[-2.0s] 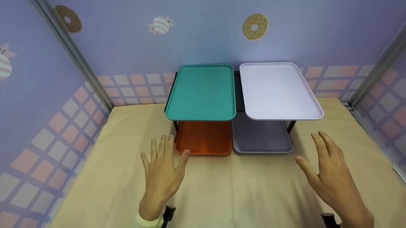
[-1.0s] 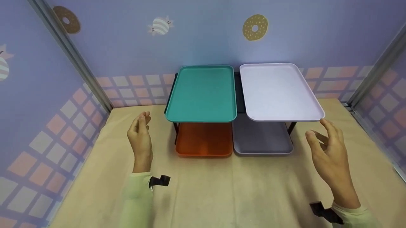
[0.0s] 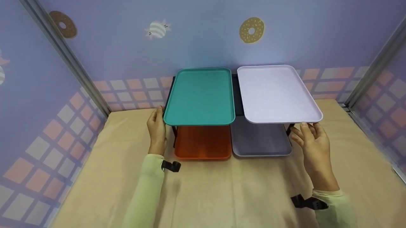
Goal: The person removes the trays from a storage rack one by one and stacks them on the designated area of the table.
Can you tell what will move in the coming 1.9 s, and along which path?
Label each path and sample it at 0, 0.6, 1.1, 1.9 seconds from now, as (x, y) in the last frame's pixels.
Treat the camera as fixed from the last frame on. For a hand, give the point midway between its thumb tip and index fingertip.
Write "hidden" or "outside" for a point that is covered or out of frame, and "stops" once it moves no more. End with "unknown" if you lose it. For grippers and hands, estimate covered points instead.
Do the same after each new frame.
right hand: (306, 117) (287, 115) (288, 113) (290, 112)

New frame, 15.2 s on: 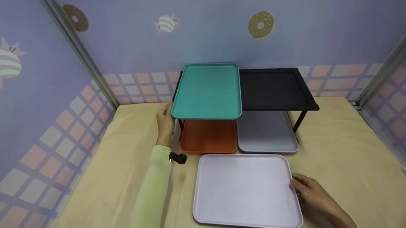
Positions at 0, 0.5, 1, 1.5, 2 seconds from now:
right hand: (286, 174) (285, 178) (285, 178) (286, 163) (271, 147)

